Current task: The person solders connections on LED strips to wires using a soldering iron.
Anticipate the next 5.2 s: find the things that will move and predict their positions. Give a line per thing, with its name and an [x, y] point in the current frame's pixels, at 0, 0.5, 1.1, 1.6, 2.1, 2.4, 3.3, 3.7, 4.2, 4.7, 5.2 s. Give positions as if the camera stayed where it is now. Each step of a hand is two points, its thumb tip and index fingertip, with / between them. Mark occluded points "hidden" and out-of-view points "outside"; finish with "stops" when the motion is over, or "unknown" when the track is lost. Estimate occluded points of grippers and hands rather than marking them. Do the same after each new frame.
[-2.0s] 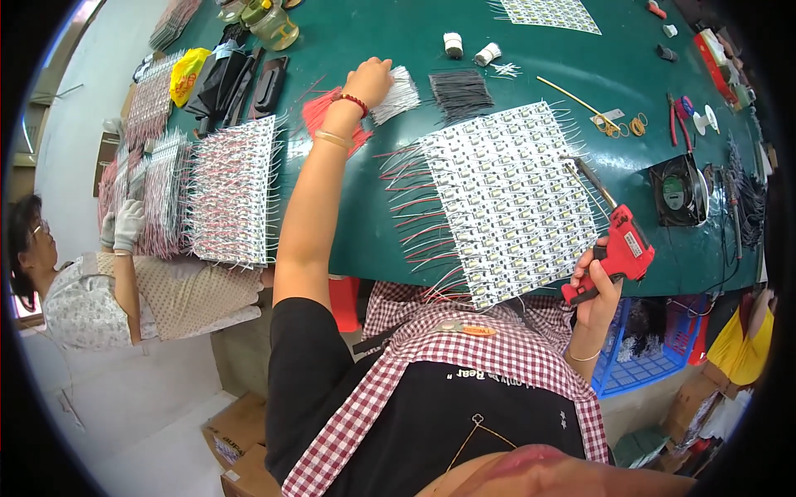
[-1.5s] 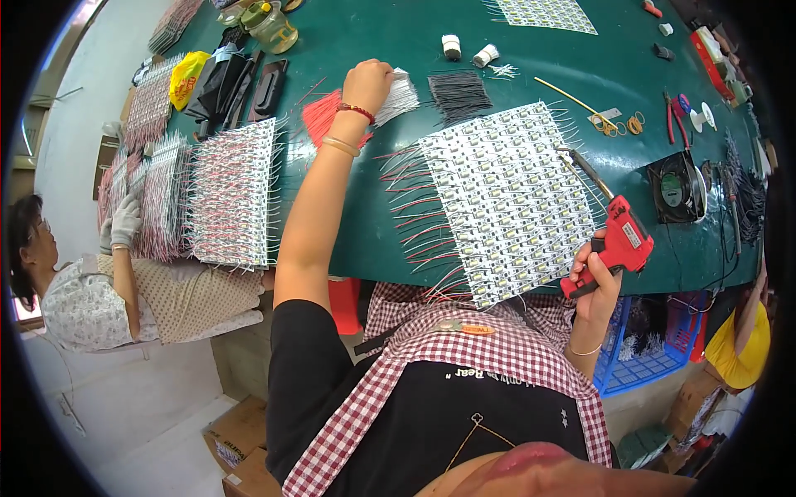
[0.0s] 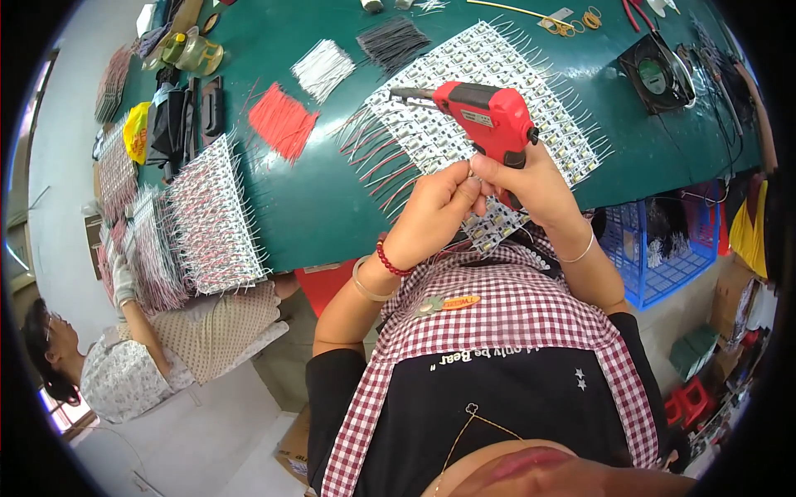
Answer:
red soldering gun: [485, 114] [493, 131] [496, 137] [497, 134] [517, 122] [552, 93] [479, 98] [494, 91] [480, 96] [522, 87] [497, 103]
small bunch of white wires: [473, 173] [482, 176] [482, 182] [483, 178] [490, 183] [383, 122] [387, 94] [387, 94] [388, 93] [388, 93] [398, 104]
left hand: [477, 179]/[486, 190] [482, 181]/[481, 186] [480, 184]/[477, 188] [477, 185]/[473, 186] [478, 185]/[482, 183] [380, 129]/[377, 124] [378, 110]/[384, 101] [378, 110]/[385, 100] [382, 111]/[386, 101] [378, 110]/[385, 101] [387, 123]/[391, 113]
right hand: [476, 158]/[479, 153] [489, 182]/[494, 143] [491, 181]/[496, 146] [490, 180]/[497, 149] [501, 168]/[499, 147] [544, 127]/[526, 109] [472, 130]/[479, 134] [483, 125]/[488, 130] [474, 130]/[479, 133] [516, 118]/[508, 111] [492, 136]/[495, 142]

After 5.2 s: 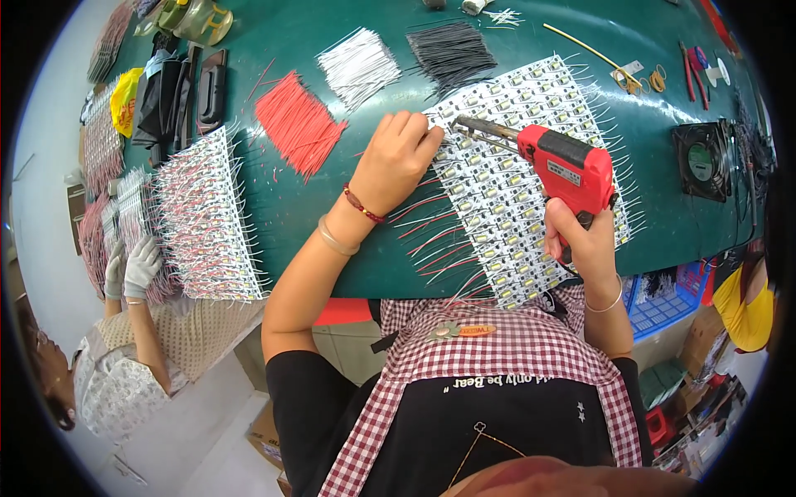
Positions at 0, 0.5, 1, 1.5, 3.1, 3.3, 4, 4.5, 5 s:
red soldering gun: [562, 164] [567, 166] [563, 168] [592, 187] [574, 218] [565, 221] [587, 231] [570, 240] [569, 243]
small bunch of white wires: [444, 127] [445, 126] [445, 128] [450, 132] [462, 161] [462, 161] [463, 163] [469, 177] [471, 176]
left hand: [427, 145]/[434, 135] [431, 148]/[439, 137] [432, 148]/[440, 137] [434, 157]/[445, 143] [446, 180]/[457, 166] [447, 180]/[456, 166] [447, 184]/[460, 170] [455, 196]/[466, 183] [454, 196]/[465, 183]
right hand: [549, 201]/[547, 204] [550, 202]/[549, 197] [546, 207]/[547, 206] [575, 223]/[570, 225] [557, 251]/[556, 244] [547, 258]/[552, 242] [563, 265]/[563, 262] [553, 271]/[552, 271] [546, 281]/[551, 267]

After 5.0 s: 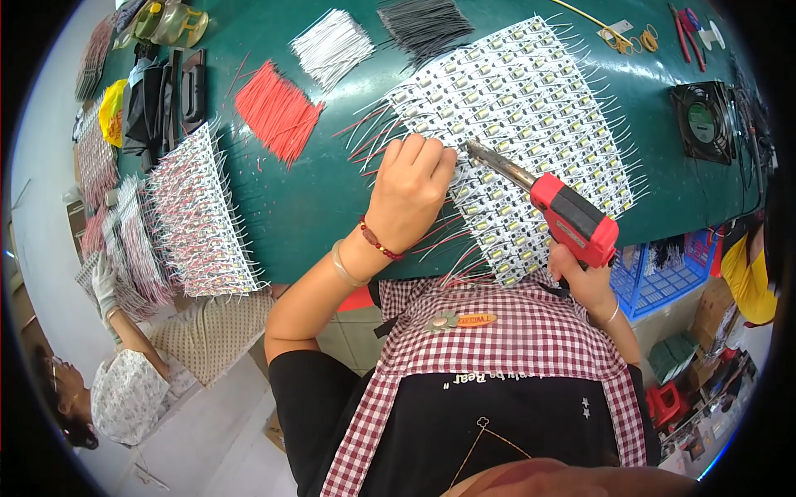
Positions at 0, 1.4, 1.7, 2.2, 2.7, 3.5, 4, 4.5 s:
red soldering gun: [567, 212] [576, 232] [578, 229] [567, 229] [568, 233] [586, 236] [574, 243] [578, 248]
small bunch of white wires: [455, 148] [469, 166] [466, 163] [464, 162] [463, 162] [413, 162] [473, 179] [473, 178]
left hand: [439, 169]/[450, 155] [451, 188]/[460, 174] [451, 185]/[463, 173] [448, 185]/[458, 173] [450, 180]/[461, 172] [403, 169]/[403, 175] [455, 199]/[466, 186] [455, 193]/[467, 183]
right hand: [545, 254]/[550, 239] [560, 261]/[558, 263] [558, 261]/[555, 256] [553, 260]/[554, 260] [552, 261]/[552, 260] [566, 265]/[562, 258] [555, 278]/[552, 266] [558, 276]/[556, 271]

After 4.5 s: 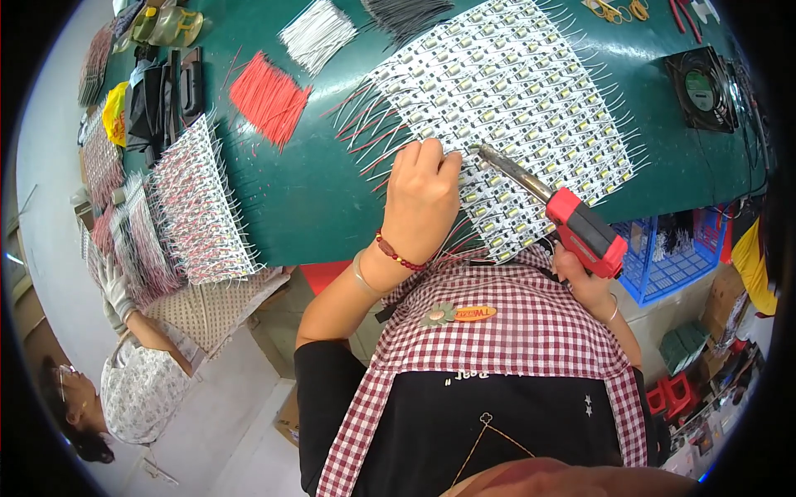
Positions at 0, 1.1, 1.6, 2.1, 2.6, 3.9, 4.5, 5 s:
red soldering gun: [578, 225] [574, 240] [575, 239] [580, 240] [589, 248] [579, 253] stops
small bunch of white wires: [463, 152] [471, 166] [470, 166] [470, 167] [475, 182] stops
left hand: [445, 168]/[457, 156] [455, 182]/[469, 173] [454, 184]/[465, 176] [455, 185]/[466, 175] [455, 196]/[467, 187] [461, 199]/[474, 188] stops
right hand: [558, 254]/[556, 249] [553, 272]/[555, 262] [552, 271]/[554, 261] [555, 273]/[555, 260] [562, 280]/[560, 263] [556, 284]/[557, 274] stops

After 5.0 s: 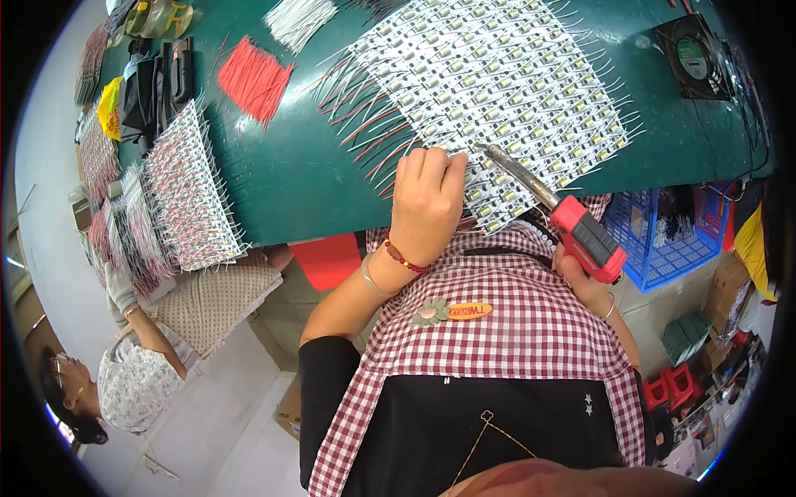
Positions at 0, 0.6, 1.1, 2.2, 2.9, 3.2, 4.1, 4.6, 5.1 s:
red soldering gun: [581, 231] [571, 230] [583, 232] [572, 244] [585, 247] [586, 248] [591, 242] stops
small bunch of white wires: [466, 152] [466, 151] [464, 151] [474, 166] [471, 169] [472, 166] [443, 183] [455, 182] [444, 176]
left hand: [451, 173]/[463, 158] [454, 174]/[462, 155] [450, 169]/[458, 158] [455, 182]/[470, 172] [454, 185]/[465, 175] [455, 181]/[464, 174] [433, 191]/[436, 185] [448, 183]/[445, 182] [433, 180]/[435, 178]

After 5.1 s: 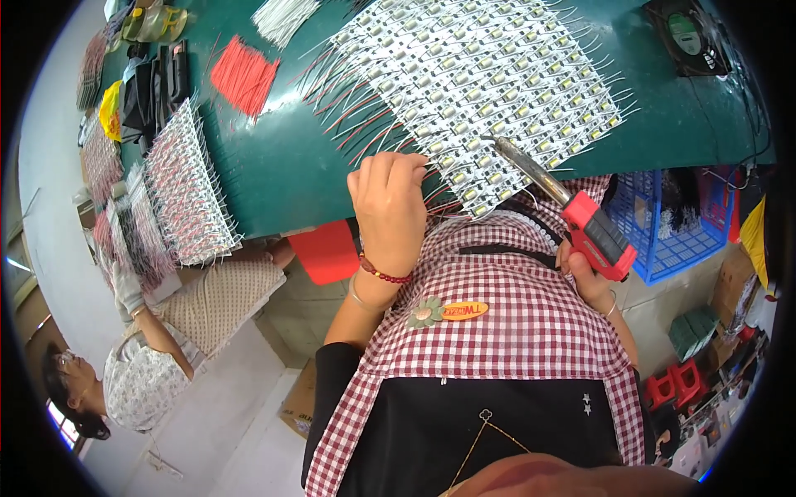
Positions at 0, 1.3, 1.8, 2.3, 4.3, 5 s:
red soldering gun: [592, 229] [571, 226] [575, 229] [572, 226] [563, 226] [752, 217]
small bunch of white wires: [430, 163] [457, 147] [458, 147] [458, 148] [456, 150] hidden
left hand: [420, 168]/[421, 165] [439, 171]/[448, 151] [440, 171]/[452, 151] [440, 172]/[453, 153] [440, 174]/[449, 154] [430, 178]/[441, 158]
right hand: [562, 258]/[557, 250] [547, 258]/[546, 247] [550, 258]/[549, 248] [552, 254]/[552, 252] [542, 256]/[545, 249] [739, 214]/[735, 180]

